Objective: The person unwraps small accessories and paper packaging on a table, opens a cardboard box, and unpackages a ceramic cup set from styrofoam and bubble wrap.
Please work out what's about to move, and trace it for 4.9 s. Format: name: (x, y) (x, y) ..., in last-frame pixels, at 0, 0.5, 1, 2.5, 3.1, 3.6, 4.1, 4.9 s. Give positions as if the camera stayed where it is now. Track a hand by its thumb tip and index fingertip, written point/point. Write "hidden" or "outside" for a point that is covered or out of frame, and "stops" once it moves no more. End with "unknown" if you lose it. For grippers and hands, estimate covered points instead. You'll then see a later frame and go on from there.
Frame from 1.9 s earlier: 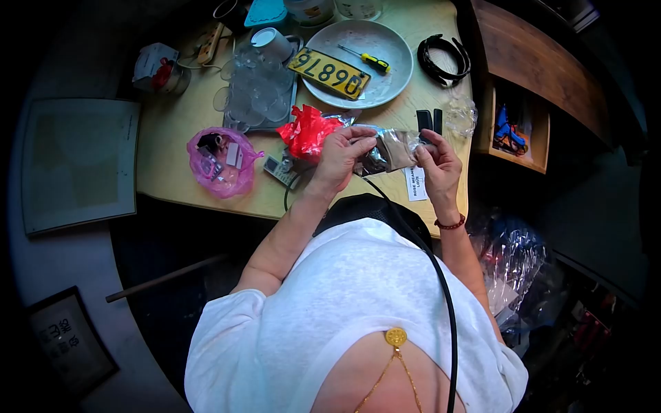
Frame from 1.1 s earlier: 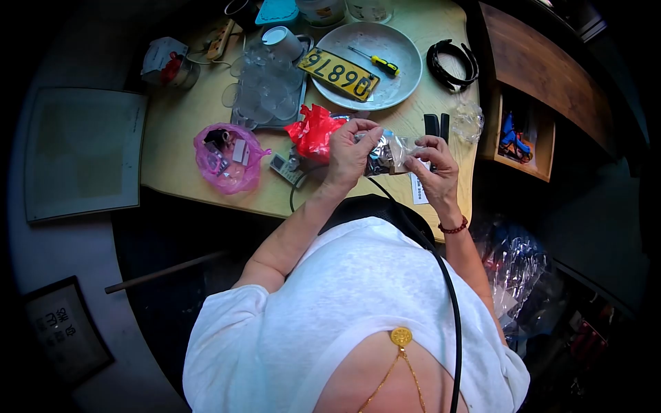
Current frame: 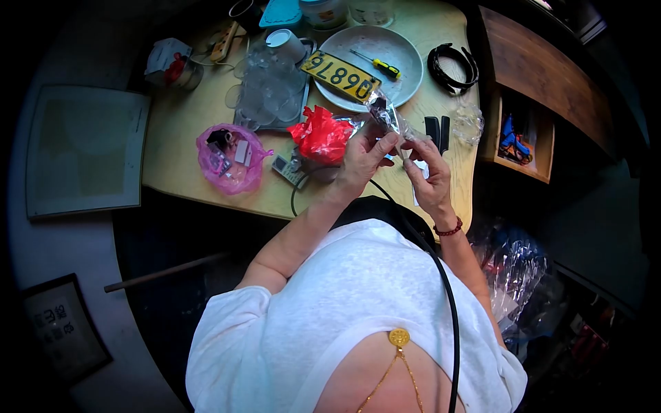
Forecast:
clear plastic packet with beige fabric: (389, 122) (394, 135) (411, 147) (394, 160) (401, 169) (400, 159) (396, 160) (403, 154)
dark brown fabric band: (382, 116) (391, 125) (410, 133) (395, 135) (403, 146) (397, 143) (399, 142) (412, 130)
left hand: (384, 129)/(394, 131) (394, 145)/(396, 155) (397, 155)/(398, 163) (385, 134)/(390, 144) (396, 141)/(392, 153) (385, 129)/(399, 134) (388, 131)/(398, 132) (380, 124)/(394, 130)
right hand: (409, 162)/(408, 137) (418, 147)/(420, 138) (438, 136)/(436, 138) (414, 157)/(412, 150) (418, 140)/(423, 144) (437, 136)/(435, 136) (415, 144)/(417, 135) (428, 136)/(428, 131)

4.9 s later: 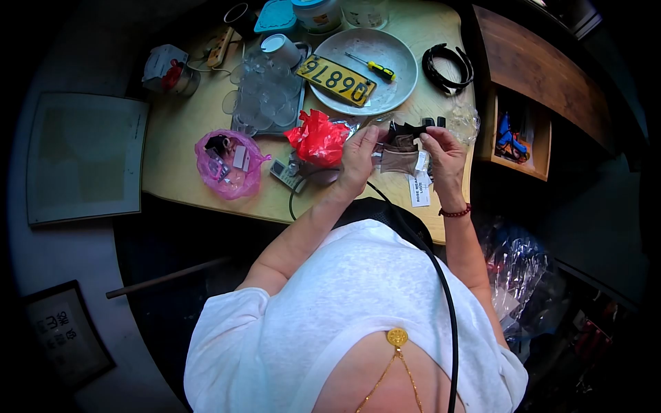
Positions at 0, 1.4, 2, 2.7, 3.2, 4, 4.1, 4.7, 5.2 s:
clear plastic packet with beige fabric: (398, 156) (394, 176) (394, 176) (394, 176) (394, 176) (403, 176) (404, 178) (401, 178) (406, 177)
dark brown fabric band: (406, 132) (410, 143) (402, 148) (363, 153) (353, 155) (431, 161) (429, 163) (426, 160) (430, 149)
left hand: (375, 127)/(389, 133) (405, 141)/(408, 137) (392, 154)/(391, 150) (353, 131)/(350, 134) (328, 141)/(325, 140) (405, 156)/(404, 150) (406, 157)/(404, 153) (402, 151)/(402, 150) (397, 152)/(395, 152)
right hand: (423, 137)/(422, 132) (418, 135)/(418, 127) (412, 137)/(415, 128) (381, 160)/(374, 152) (396, 131)/(393, 146) (436, 156)/(432, 157) (435, 159)/(430, 159) (432, 155)/(428, 151) (438, 151)/(441, 148)

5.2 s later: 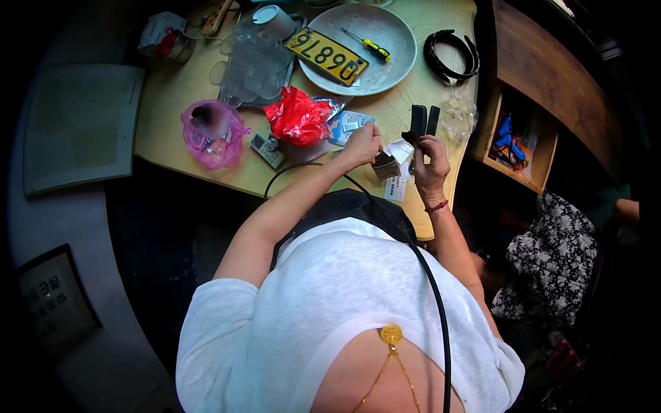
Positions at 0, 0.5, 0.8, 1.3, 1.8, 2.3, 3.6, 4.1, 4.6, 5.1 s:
clear plastic packet with beige fabric: (386, 165) (391, 168) (389, 180) (391, 172) (406, 171) (427, 198) (491, 196) (533, 143) (528, 142) hidden
dark brown fabric band: (411, 140) (399, 141) (392, 159) (389, 170) (401, 171) (417, 196) hidden hidden hidden hidden
left hand: (379, 138)/(377, 138) (376, 133)/(375, 135) (378, 141)/(376, 142) (388, 152)/(387, 153) (386, 140)/(389, 149) (420, 179)/(423, 174) (489, 178)/(488, 178) (446, 158)/(446, 159) (387, 181)/(384, 178) (403, 161)/(394, 146)
right hand: (420, 144)/(423, 142) (406, 139)/(407, 138) (397, 159)/(400, 162) (395, 176)/(391, 173) (426, 178)/(455, 161) (438, 188)/(435, 188) (501, 205)/(495, 203) (536, 141)/(533, 143) (536, 132)/(545, 128) (423, 160)/(432, 150)

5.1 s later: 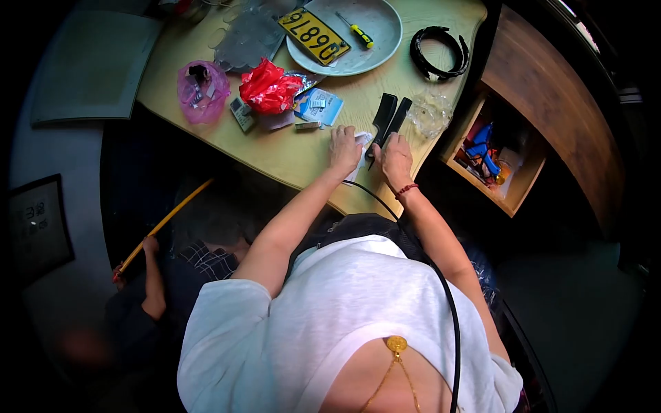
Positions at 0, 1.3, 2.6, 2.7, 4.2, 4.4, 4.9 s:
pair of black combs: (388, 120) (519, 170) hidden hidden hidden hidden hidden
bunch of black headbands: (439, 53) (439, 53) (441, 54) (440, 54) (464, 155) (484, 164) (516, 150)
white printed label card: (354, 167) (352, 171) (375, 148) (367, 147) (356, 143) stops
small folded white paper: (362, 139) (363, 139) (363, 116) (354, 117) (346, 117) stops
left hand: (359, 145)/(353, 129) (363, 144)/(353, 138) (365, 123)/(366, 122) (356, 123)/(356, 122) (451, 187)/(466, 178) (463, 195)/(471, 192) (444, 174)/(456, 167)
right hand: (378, 147)/(389, 139) (514, 186)/(515, 190) (450, 81)/(461, 76) (450, 69)/(464, 70) (501, 162)/(493, 159) (516, 169)/(508, 171) (525, 163)/(521, 161)

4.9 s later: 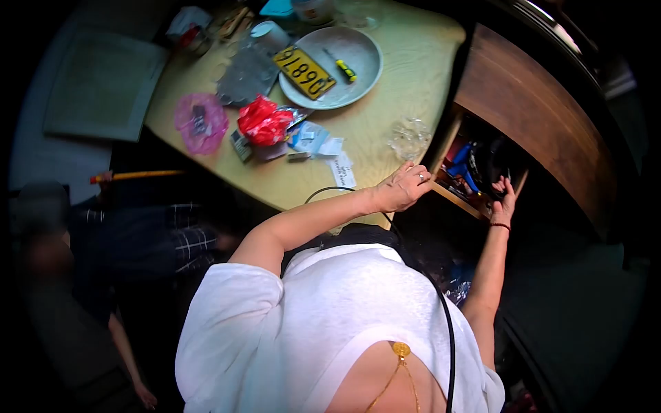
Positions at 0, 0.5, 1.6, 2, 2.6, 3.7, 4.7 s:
white printed label card: (343, 172) (343, 172) (311, 172) (299, 124) (225, 134) (225, 134) hidden
small folded white paper: (332, 147) (332, 147) (316, 144) (332, 126) (298, 135) (298, 135) hidden
crumpled red and silver foil wrapper: (264, 121) (264, 121) (223, 113) (237, 116) (279, 112) (255, 116) (275, 122)
blue and white bandage box: (309, 138) (309, 138) (309, 138) (309, 138) (307, 139) (327, 118) (308, 133)
left hand: (417, 192)/(427, 185) (305, 177)/(302, 166) (211, 121)/(210, 118) (221, 122)/(225, 119) (261, 119)/(263, 118) (234, 118)/(240, 116) (277, 130)/(288, 123)
right hand: (505, 177)/(502, 175) (510, 171)/(505, 171) (323, 153)/(321, 136) (348, 128)/(349, 126) (297, 139)/(296, 130) (310, 111)/(314, 107) (312, 138)/(308, 116)

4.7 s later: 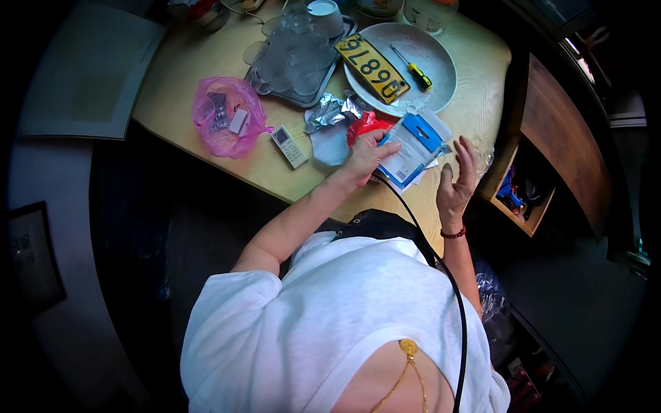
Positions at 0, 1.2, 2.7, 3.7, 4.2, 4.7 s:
crumpled red and silver foil wrapper: (367, 129) (384, 137) stops
blue and white bandage box: (409, 149) (430, 169) (425, 170) (426, 166) (435, 171) (430, 197)
stack of wrapped bandage strips: hidden hidden (470, 175) (482, 178) (467, 181) (504, 237)
left hand: (401, 147)/(405, 139) (432, 198)/(443, 170) (415, 193)/(421, 182) (417, 179)/(429, 149) (429, 201)/(446, 175) (419, 220)/(448, 186)
right hand: (447, 166)/(455, 143) (451, 198)/(455, 196) (481, 187)/(477, 185) (491, 195)/(485, 192) (469, 187)/(463, 180) (514, 240)/(519, 226)

